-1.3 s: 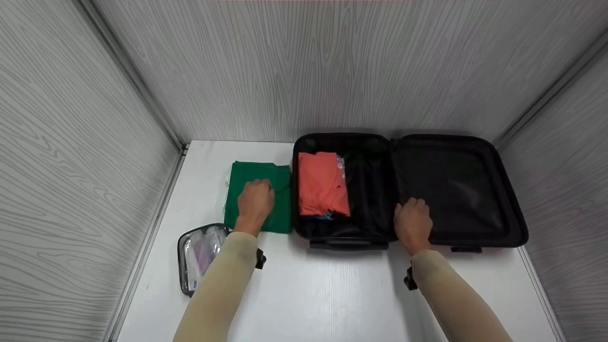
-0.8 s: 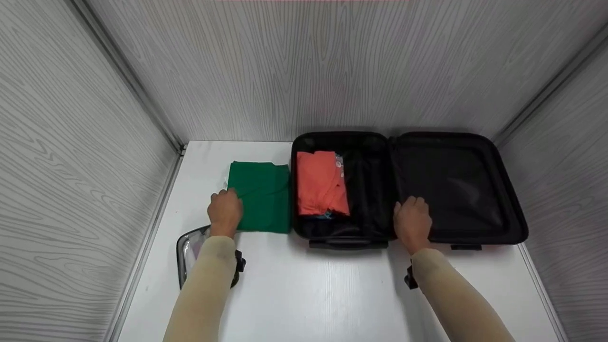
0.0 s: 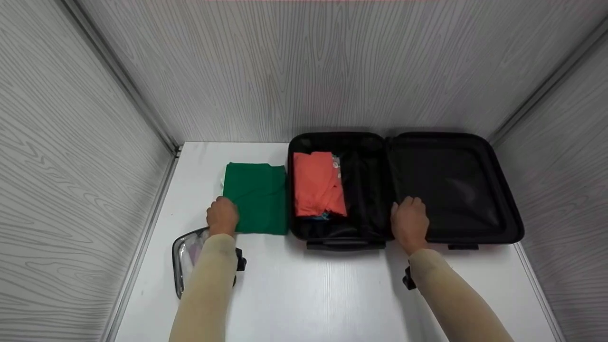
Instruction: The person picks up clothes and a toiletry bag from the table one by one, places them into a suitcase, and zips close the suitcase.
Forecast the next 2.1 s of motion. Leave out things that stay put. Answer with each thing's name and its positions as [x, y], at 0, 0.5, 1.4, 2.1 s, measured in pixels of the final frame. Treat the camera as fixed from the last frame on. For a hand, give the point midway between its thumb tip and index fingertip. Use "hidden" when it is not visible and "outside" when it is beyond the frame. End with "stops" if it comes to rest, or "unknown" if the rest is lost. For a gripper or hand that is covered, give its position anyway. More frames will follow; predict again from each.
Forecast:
left hand: [224, 200] [224, 197] [230, 188] [245, 186]

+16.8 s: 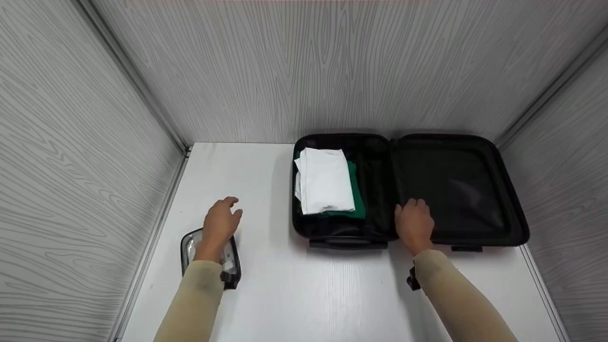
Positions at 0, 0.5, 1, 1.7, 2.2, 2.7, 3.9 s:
clear toiletry bag with black trim: [211, 260] [211, 260] [212, 259] [222, 251] [243, 232] [244, 232] [245, 207]
left hand: [236, 199] [191, 229] [189, 240] [200, 232] [221, 222] [227, 231] [226, 197]

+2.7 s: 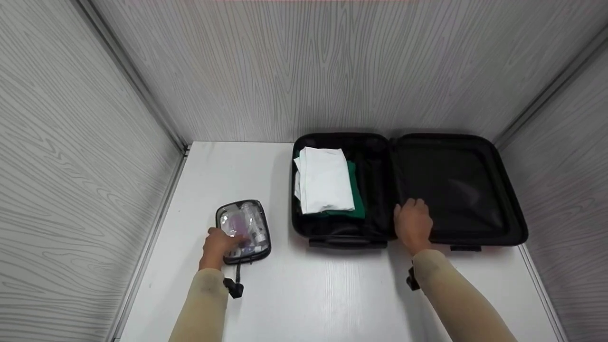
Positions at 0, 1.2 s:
clear toiletry bag with black trim: [243, 232] [245, 206]
left hand: [227, 230] [225, 197]

